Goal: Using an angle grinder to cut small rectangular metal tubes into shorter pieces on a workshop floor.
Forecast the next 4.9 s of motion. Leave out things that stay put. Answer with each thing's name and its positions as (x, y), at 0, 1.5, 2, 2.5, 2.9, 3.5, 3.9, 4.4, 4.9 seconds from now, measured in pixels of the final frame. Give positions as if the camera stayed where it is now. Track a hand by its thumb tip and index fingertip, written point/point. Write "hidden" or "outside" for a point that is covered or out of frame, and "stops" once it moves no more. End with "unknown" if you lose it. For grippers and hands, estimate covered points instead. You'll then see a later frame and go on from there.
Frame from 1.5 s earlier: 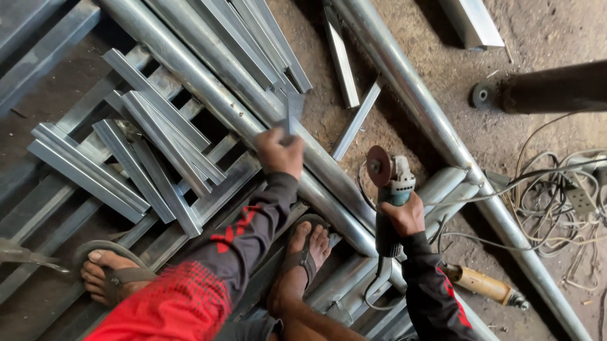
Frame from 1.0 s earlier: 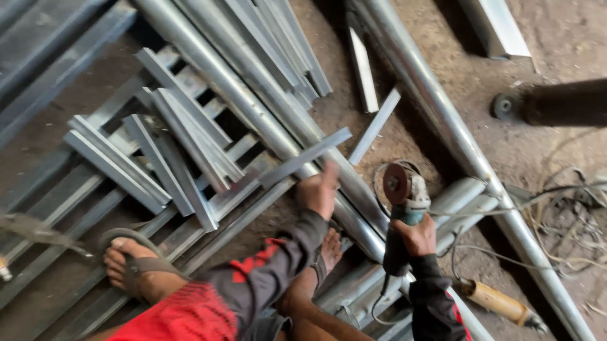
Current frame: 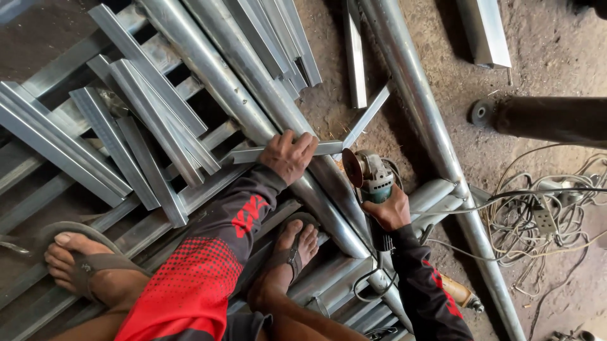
teal angle grinder: (377, 191) (379, 183) (384, 192) (379, 184) (376, 179) (381, 179) (382, 179) (382, 182) (383, 192)
short rectangular metal tube: (287, 152) (287, 151) (287, 156) (295, 166) (297, 165) (295, 163) stops
left hand: (310, 142)/(310, 142) (305, 153)/(301, 155) (309, 157)/(311, 150) (303, 157)/(329, 148) (307, 155)/(329, 148) (315, 158)/(327, 147) (313, 157)/(326, 145) (312, 159)/(326, 146) (310, 160)/(320, 149)
right hand: (361, 203)/(376, 196) (362, 195)/(379, 188) (367, 203)/(382, 199) (357, 197)/(373, 192) (359, 191)/(372, 186) (360, 191)/(374, 188) (355, 191)/(371, 187) (360, 194)/(371, 189) (364, 204)/(376, 200)

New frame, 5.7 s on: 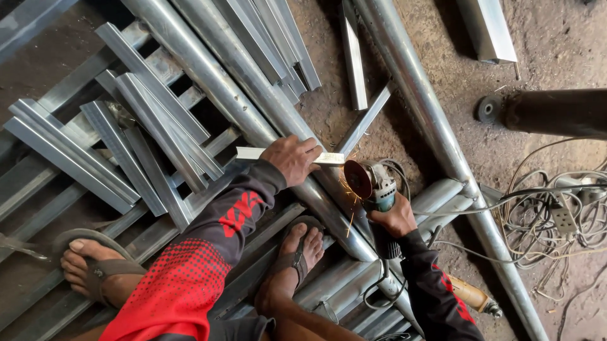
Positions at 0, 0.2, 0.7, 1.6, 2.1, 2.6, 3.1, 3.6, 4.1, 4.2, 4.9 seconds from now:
teal angle grinder: (381, 199) (380, 199) (376, 197) (376, 192) (376, 192) (387, 223) (378, 211) (373, 199) stops
left hand: (319, 166)/(317, 151) (318, 165)/(317, 152) (311, 161)/(318, 151) (319, 167)/(316, 152) (318, 166)/(315, 152) (299, 147)/(315, 140) (311, 155)/(312, 145) (309, 150)/(313, 142) stops
right hand: (363, 215)/(378, 205) (359, 215)/(374, 207) (354, 212)/(371, 205) (358, 205)/(371, 201) (359, 203)/(373, 198) (372, 233)/(378, 230) (361, 220)/(373, 218) (357, 212)/(372, 207) stops

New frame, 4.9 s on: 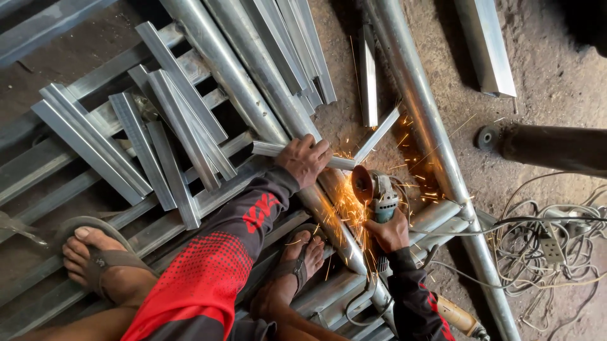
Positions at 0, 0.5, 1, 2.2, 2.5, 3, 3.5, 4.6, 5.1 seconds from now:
teal angle grinder: (382, 208) (383, 205) (383, 205) (391, 194) (389, 192) (392, 191) (393, 191) (390, 196) (395, 205)
short rectangular metal tube: (303, 156) (303, 156) (303, 157) (314, 175) stops
left hand: (322, 157)/(324, 155) (320, 157)/(325, 153) (319, 155)/(322, 157) (329, 170)/(343, 160) (325, 168)/(345, 160) (331, 170)/(346, 160) (331, 172)/(346, 160) (326, 172)/(343, 161) (326, 178)/(341, 164)
right hand: (365, 221)/(376, 216) (363, 217)/(379, 213) (366, 216)/(378, 209) (369, 204)/(382, 203) (370, 203)/(381, 201) (372, 204)/(383, 200) (370, 208)/(383, 203) (372, 210)/(384, 207) (378, 215)/(388, 215)

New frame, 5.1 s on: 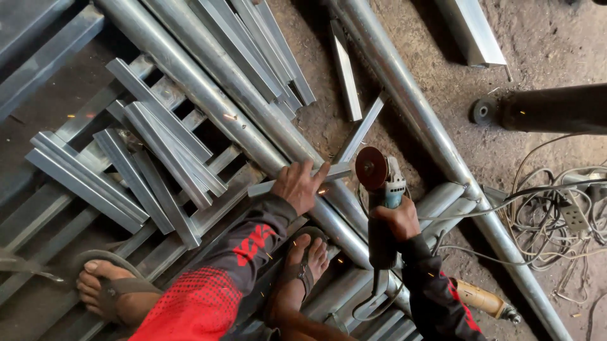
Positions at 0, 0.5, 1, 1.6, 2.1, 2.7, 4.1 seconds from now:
teal angle grinder: (388, 197) (381, 197) (378, 191) (387, 204) (378, 209) (377, 206) (374, 203)
short rectangular metal tube: (300, 180) (297, 177) (296, 176) (292, 177) (288, 171) stops
left hand: (314, 180)/(326, 165) (312, 171)/(320, 160) (313, 170)/(319, 160) (312, 177)/(317, 166) stops
right hand: (372, 210)/(383, 208) (362, 209)/(374, 208) (362, 205)/(376, 203) (370, 217)/(384, 214) (361, 227)/(374, 219) (364, 224)/(377, 212) (358, 219)/(373, 211)

